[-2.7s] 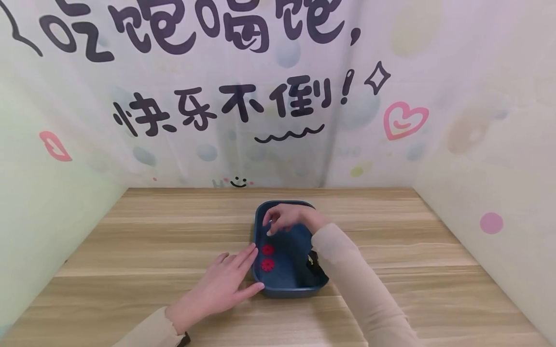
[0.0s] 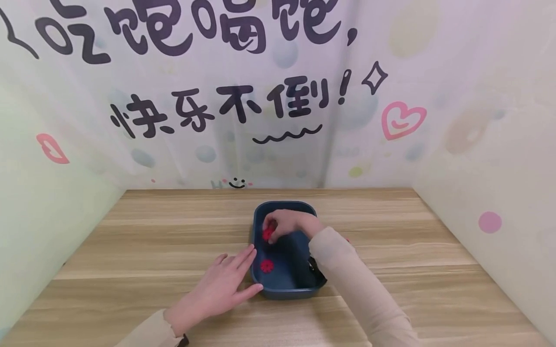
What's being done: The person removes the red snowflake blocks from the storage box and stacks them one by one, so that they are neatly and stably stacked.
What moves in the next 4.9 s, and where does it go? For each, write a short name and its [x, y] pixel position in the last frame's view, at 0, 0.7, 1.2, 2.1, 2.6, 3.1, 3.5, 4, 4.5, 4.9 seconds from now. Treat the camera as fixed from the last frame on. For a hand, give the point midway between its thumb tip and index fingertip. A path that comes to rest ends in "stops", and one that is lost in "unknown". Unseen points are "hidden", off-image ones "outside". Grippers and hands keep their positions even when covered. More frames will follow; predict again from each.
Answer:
red snowflake block: [268, 233] [285, 224] [305, 229] [344, 236] [344, 242] stops
right hand: [266, 236] [282, 228] [303, 231] [340, 237] [342, 243] [341, 244] [341, 244] [340, 245] [341, 245] [339, 240]

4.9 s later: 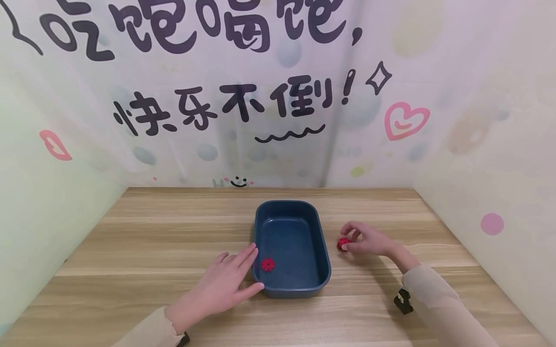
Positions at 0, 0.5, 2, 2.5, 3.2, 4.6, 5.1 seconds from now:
red snowflake block: [268, 265] [268, 265] [268, 265] [267, 263] [266, 259] [263, 251] [270, 243]
right hand: [341, 240] [320, 218] [266, 253] [267, 262] [268, 259] [263, 255] [266, 249]

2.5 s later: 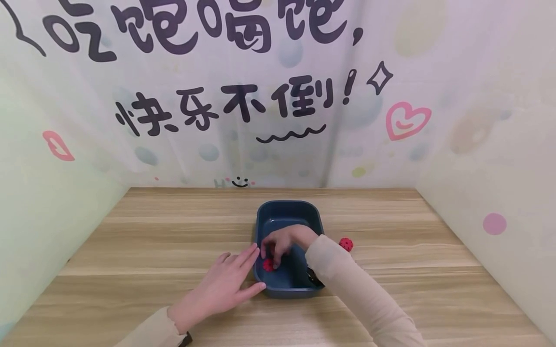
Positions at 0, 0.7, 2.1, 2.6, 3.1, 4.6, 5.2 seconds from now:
red snowflake block: [268, 263] [268, 259] [265, 251] [271, 243] [273, 247] [290, 219] [320, 220]
right hand: [268, 262] [269, 259] [265, 255] [267, 249] [271, 250] [287, 221] [316, 222]

